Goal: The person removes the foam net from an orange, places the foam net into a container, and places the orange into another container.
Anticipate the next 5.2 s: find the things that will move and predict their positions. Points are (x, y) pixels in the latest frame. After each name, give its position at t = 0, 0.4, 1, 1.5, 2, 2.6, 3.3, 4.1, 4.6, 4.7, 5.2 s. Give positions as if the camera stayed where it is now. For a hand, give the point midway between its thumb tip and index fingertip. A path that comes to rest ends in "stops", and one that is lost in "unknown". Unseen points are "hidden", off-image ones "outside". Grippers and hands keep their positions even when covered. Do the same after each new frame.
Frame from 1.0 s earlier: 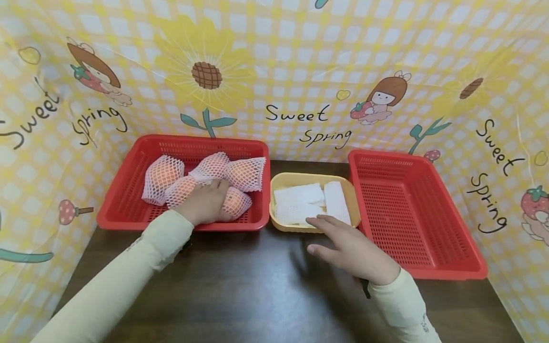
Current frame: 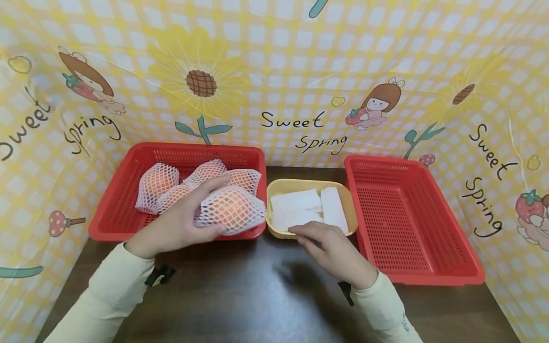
orange: (228, 210) (257, 232) (266, 236) (280, 238) (314, 218) (386, 164) (364, 183) (364, 186) stops
white foam net: (231, 211) (258, 232) (263, 237) (270, 240) (244, 227) (235, 233) (230, 238) (250, 248) (255, 283) (253, 284) (282, 219)
left hand: (221, 203) (244, 224) (248, 221) (251, 227) (223, 219) (213, 222) (211, 226) (231, 224) (248, 236) (248, 237) (228, 218)
right hand: (282, 235) (280, 228) (272, 234) (269, 240) (303, 215) (373, 162) (352, 182) (322, 184) (260, 275) (258, 274) (287, 217)

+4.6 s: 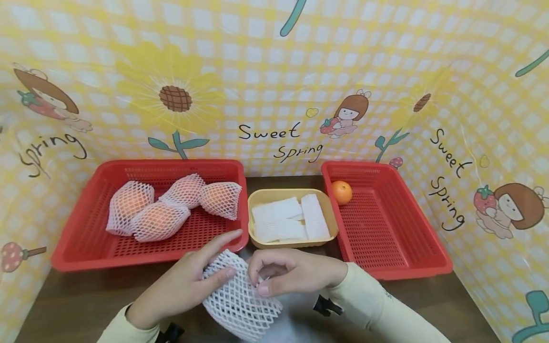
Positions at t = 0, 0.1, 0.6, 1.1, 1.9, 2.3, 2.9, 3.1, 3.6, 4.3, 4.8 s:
white foam net: (241, 297) (238, 299) (263, 230) (278, 214) (275, 215) (275, 214) (276, 214) (279, 214) stops
orange: (159, 220) (159, 220) (159, 220) (159, 220) (170, 226) (164, 229) (169, 236) (168, 234) (181, 226) (225, 258) (232, 260)
white foam net: (160, 220) (160, 220) (160, 220) (160, 220) (172, 227) (165, 231) (171, 237) (170, 235) (183, 228) (227, 258) (232, 260)
left hand: (231, 249) (231, 250) (209, 232) unknown
right hand: (246, 288) (243, 288) (270, 227) (276, 202) (260, 213) (262, 217) (263, 217) (267, 213) (251, 219) (244, 243) (240, 259)

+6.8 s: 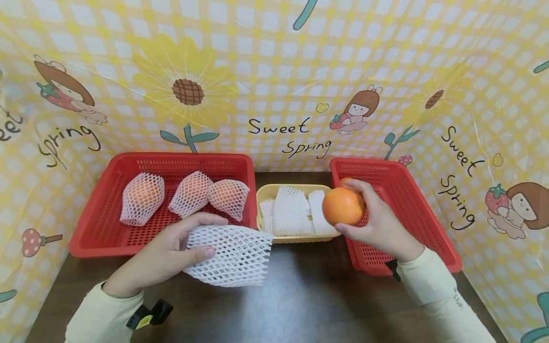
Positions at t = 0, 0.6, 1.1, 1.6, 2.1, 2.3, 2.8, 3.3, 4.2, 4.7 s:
orange: (342, 208) (369, 195) (358, 207) (355, 206) (356, 209) stops
white foam net: (229, 255) (226, 259) (225, 260) (227, 262) (245, 267) (257, 276) (266, 270) (291, 215) (283, 199) (275, 201)
left hand: (214, 238) (211, 241) (211, 243) (213, 243) (233, 241) (249, 241) (257, 226) (270, 213) (269, 206) (267, 214)
right hand: (330, 205) (354, 192) (344, 206) (340, 204) (319, 205) (288, 244) (259, 265) (282, 220) (281, 206) (277, 211)

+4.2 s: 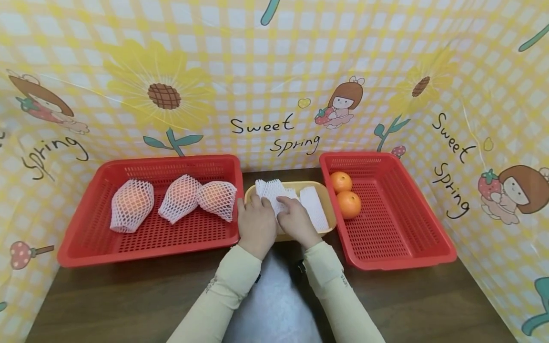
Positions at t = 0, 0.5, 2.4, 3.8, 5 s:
white foam net: (271, 197) (267, 198) (256, 201) stops
orange: (181, 196) (181, 196) (181, 196) (169, 182) (231, 238)
white foam net: (179, 198) (179, 198) (181, 199) (172, 182) (231, 238)
left hand: (258, 205) (257, 214) (175, 185) (161, 183) (219, 243)
right hand: (270, 205) (266, 210) (270, 212) (270, 212) (235, 231)

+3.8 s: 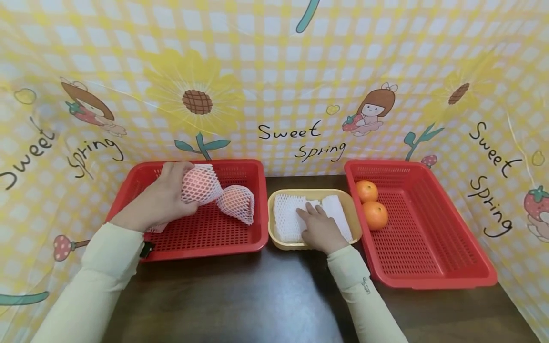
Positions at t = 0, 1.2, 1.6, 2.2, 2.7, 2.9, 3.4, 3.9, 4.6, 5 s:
orange: (197, 185) (260, 246) (266, 248) (283, 248) (327, 221) (356, 208) (395, 204) (384, 228) (379, 236) (382, 238)
white foam net: (200, 185) (260, 246) (262, 249) (266, 251) (255, 250) (246, 251) (236, 253) (239, 256) stops
left hand: (189, 185) (247, 249) (250, 249) (237, 253) (229, 255) (223, 256) (213, 257) (215, 259) stops
right hand: (292, 218) (263, 238) (261, 245) (269, 247) (315, 211) (349, 189) (378, 196) (368, 225) (364, 235) (368, 233)

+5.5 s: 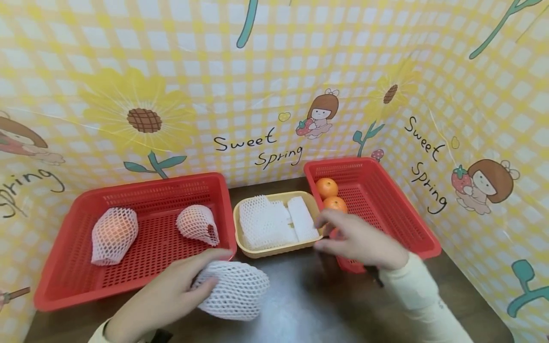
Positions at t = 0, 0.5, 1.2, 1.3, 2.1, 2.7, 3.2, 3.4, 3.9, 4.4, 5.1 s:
white foam net: (232, 290) (261, 289) (287, 204) (288, 206) (293, 213) (292, 211) (285, 213) (282, 216) (279, 213) (281, 215) (285, 211)
left hand: (220, 265) (249, 227) (269, 203) (270, 204) (279, 213) (277, 206) (269, 216) (266, 218) (268, 219) (267, 220) (271, 213)
right hand: (305, 237) (265, 273) (288, 202) (287, 206) (296, 213) (293, 208) (288, 209) (288, 213) (273, 216) (273, 218) (280, 209)

